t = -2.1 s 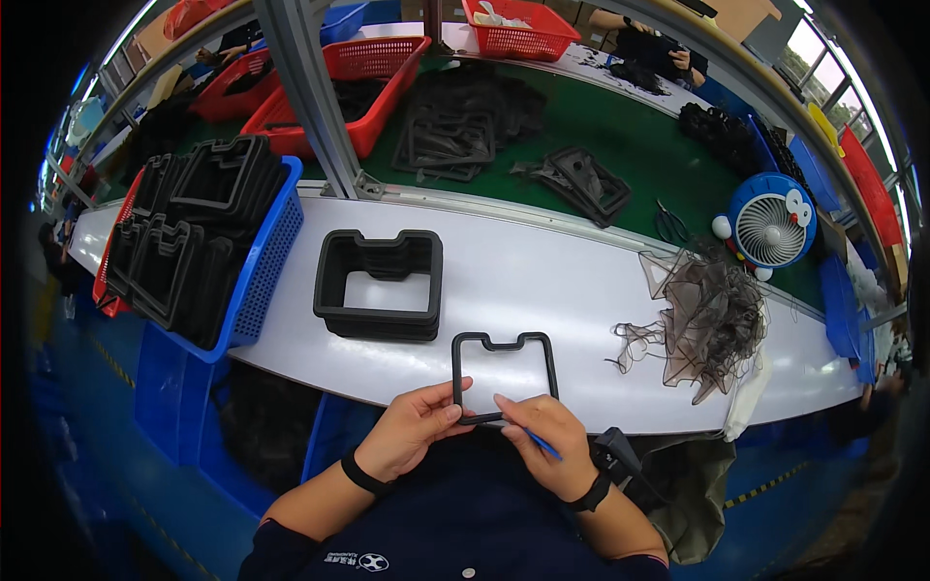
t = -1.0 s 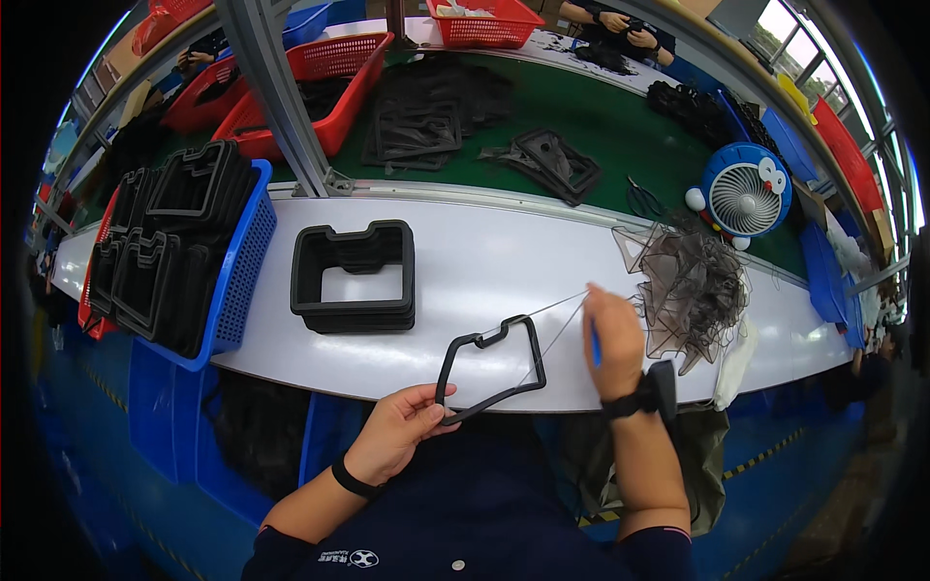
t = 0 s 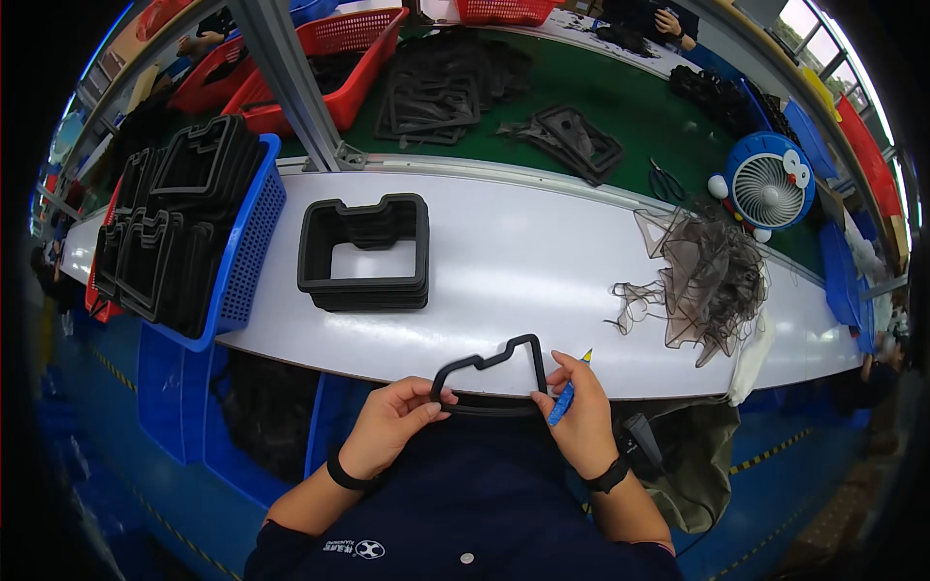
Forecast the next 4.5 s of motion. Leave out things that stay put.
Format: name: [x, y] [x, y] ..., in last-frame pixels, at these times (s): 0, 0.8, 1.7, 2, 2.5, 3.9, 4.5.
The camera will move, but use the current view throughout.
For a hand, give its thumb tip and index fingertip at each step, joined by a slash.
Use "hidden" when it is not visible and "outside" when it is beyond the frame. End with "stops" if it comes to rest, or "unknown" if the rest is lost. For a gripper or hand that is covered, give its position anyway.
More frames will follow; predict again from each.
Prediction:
blue craft knife: [565, 397] [604, 416] [536, 218] [570, 255] [699, 377] [521, 413] [733, 247]
black notched rubber gasket: [491, 379] [482, 414] [366, 238] stops
left hand: [436, 405]/[449, 384] [418, 388]/[411, 376] [306, 285]/[289, 252] [488, 420]/[480, 351] [533, 410]/[530, 346] [545, 230]/[556, 197] [549, 290]/[523, 243]
right hand: [536, 396]/[552, 363] [550, 416]/[550, 411] [496, 213]/[500, 187] [548, 261]/[549, 227] [665, 355]/[661, 346] [508, 395]/[515, 387] [735, 250]/[734, 241]

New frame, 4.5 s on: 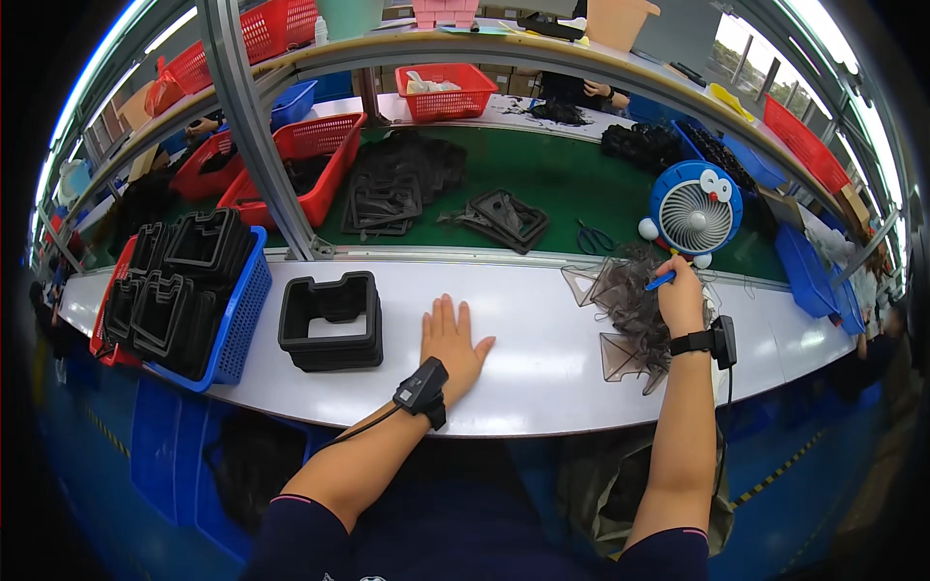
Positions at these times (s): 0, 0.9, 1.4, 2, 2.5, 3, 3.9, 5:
blue craft knife: [663, 279] [717, 374] [652, 325] [658, 329] [664, 334] [663, 333] [530, 258] [484, 451]
black notched rubber gasket: [507, 216] [507, 216] [507, 216] [507, 216] [507, 216] [507, 216] [507, 216] [467, 396]
left hand: [494, 350]/[468, 313] [553, 337]/[534, 296] [581, 348]/[570, 305] [592, 485]/[612, 456] [575, 550]/[604, 536] [582, 512]/[610, 470] [475, 525]/[499, 521] [417, 419]/[426, 405]
right hand: [666, 281]/[663, 273] [704, 359]/[708, 354] [654, 326]/[653, 320] [659, 325]/[662, 319] [665, 329]/[667, 325] [665, 327]/[667, 323] [534, 248]/[531, 246] [451, 437]/[445, 404]

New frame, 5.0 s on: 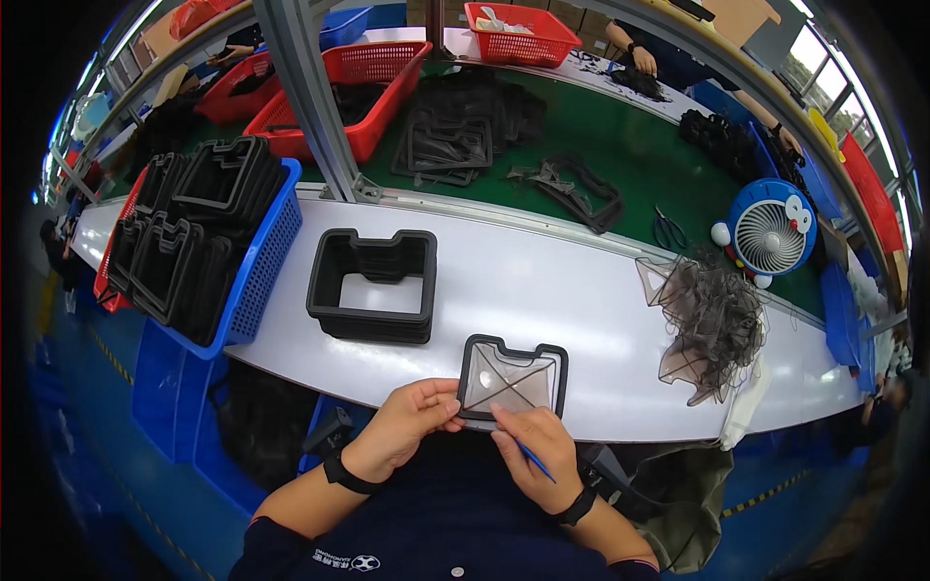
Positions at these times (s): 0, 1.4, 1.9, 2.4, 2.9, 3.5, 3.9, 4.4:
blue craft knife: [533, 458] [656, 362] [556, 420] [691, 324] [663, 342] [526, 401] [531, 375] [637, 422]
black notched rubber gasket: [513, 382] [479, 373] [505, 373] [477, 393] [468, 405] [502, 360] [494, 353] [562, 394]
left hand: [457, 405]/[466, 387] [522, 429]/[513, 404] [494, 402]/[503, 388] [405, 396]/[414, 395] [408, 406]/[417, 394] [464, 400]/[475, 361] [489, 406]/[487, 389] [419, 409]/[411, 412]
right hand: [497, 434]/[499, 401] [641, 340]/[645, 339] [500, 428]/[526, 390] [668, 308]/[672, 309] [646, 318]/[649, 325] [478, 407]/[500, 385] [485, 378]/[504, 364] [605, 411]/[621, 403]

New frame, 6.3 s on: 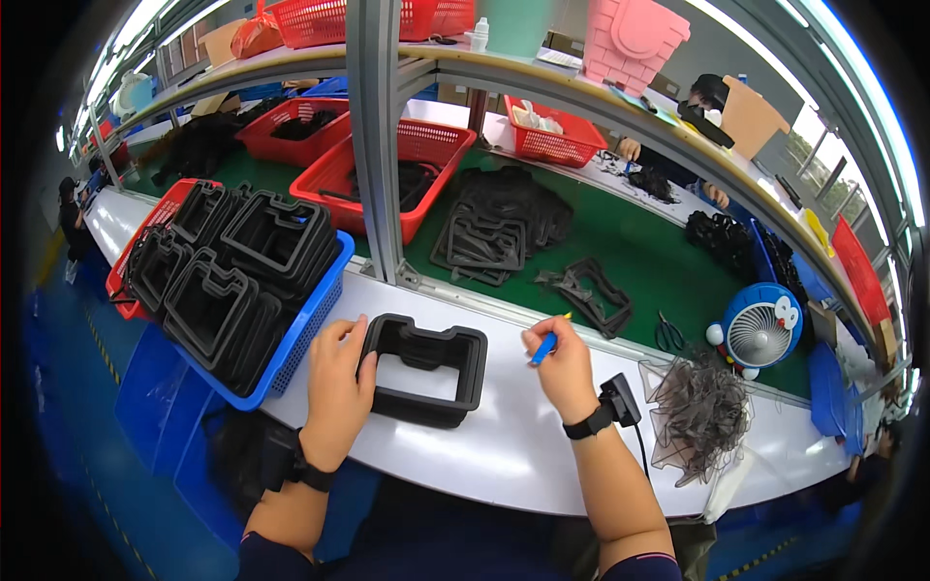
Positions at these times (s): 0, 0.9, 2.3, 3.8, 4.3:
blue craft knife: [546, 344] [563, 486] [529, 510] [705, 479] [597, 471]
black notched rubber gasket: [593, 296] [533, 468] [546, 492] [502, 458] [505, 459]
black notched rubber gasket: hidden [534, 427] [620, 375] stops
left hand: [367, 354]/[365, 320] [504, 484]/[503, 455] [495, 504]/[505, 477] [461, 466]/[467, 467] [469, 482]/[473, 460]
right hand: [523, 338]/[534, 338] [548, 484]/[554, 466] [512, 509]/[521, 505] [698, 463]/[706, 467] [586, 463]/[599, 459]

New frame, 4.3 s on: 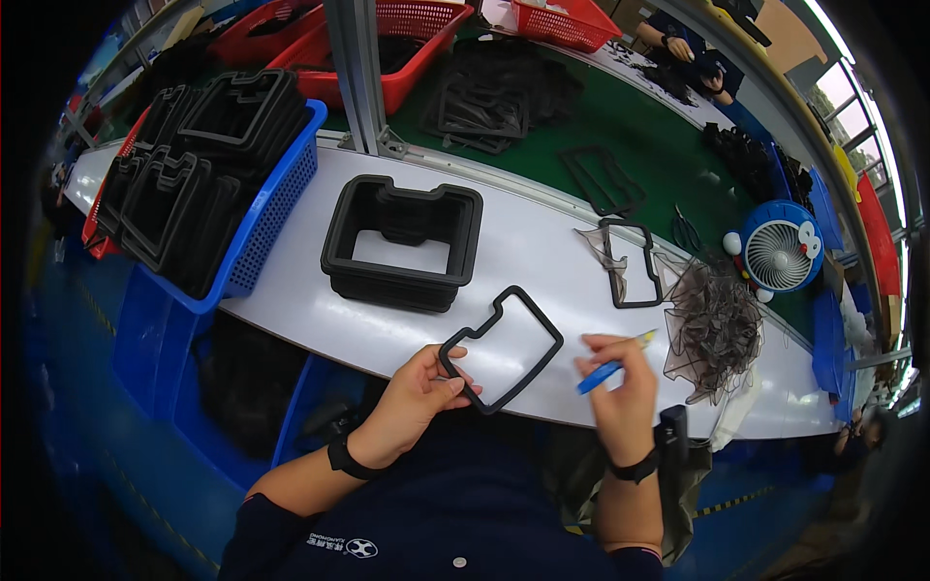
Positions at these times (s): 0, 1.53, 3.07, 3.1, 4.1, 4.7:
blue craft knife: [607, 370] [557, 334] [590, 403] [590, 402] [532, 161] [591, 310]
black notched rubber gasket: [501, 350] [493, 365] [489, 394] [489, 394] [400, 242] [392, 233]
black notched rubber gasket: hidden [481, 107] [481, 107] [481, 107] [481, 107] [554, 240]
left hand: [460, 379]/[465, 353] [454, 398]/[434, 331] [421, 392]/[443, 375] [423, 393]/[444, 377] [343, 253]/[334, 209] [457, 377]/[468, 350]
right hand: [595, 361]/[609, 356] [538, 336]/[547, 330] [558, 415]/[549, 404] [558, 415]/[550, 405] [510, 157]/[520, 144] [565, 286]/[565, 284]

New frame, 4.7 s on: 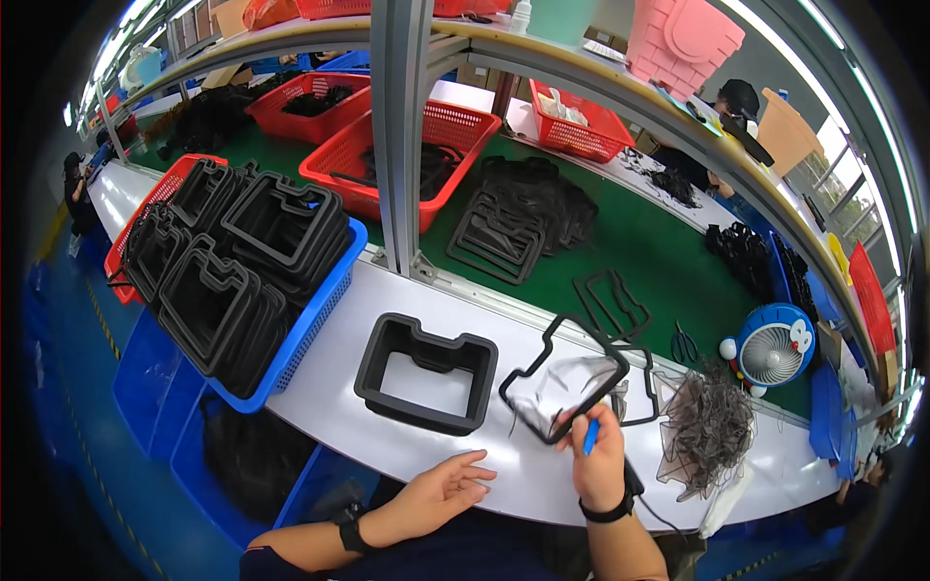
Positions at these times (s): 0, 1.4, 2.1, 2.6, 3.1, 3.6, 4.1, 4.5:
blue craft knife: [591, 433] [733, 426] [487, 515] [594, 490] [577, 483] [544, 437] [492, 415] [521, 448]
black notched rubber gasket: [564, 379] [500, 481] [520, 483] [517, 479] [516, 476] [541, 478] stops
stack of black gaskets: [427, 375] [427, 375] [427, 375] [427, 375] [427, 375] [424, 372] [413, 378] [413, 426]
left hand: [474, 487]/[483, 464] [444, 468]/[461, 463] [457, 487]/[478, 466] [466, 482]/[466, 447] [462, 478]/[467, 453] [477, 373]/[443, 361] [509, 375]/[498, 391] [352, 402]/[437, 372]
right hand: [570, 414]/[570, 411] [736, 422]/[741, 416] [465, 527]/[483, 503] [577, 482]/[587, 484] [558, 482]/[573, 478] [530, 429]/[532, 416] [477, 416]/[479, 404] [491, 451]/[488, 428]

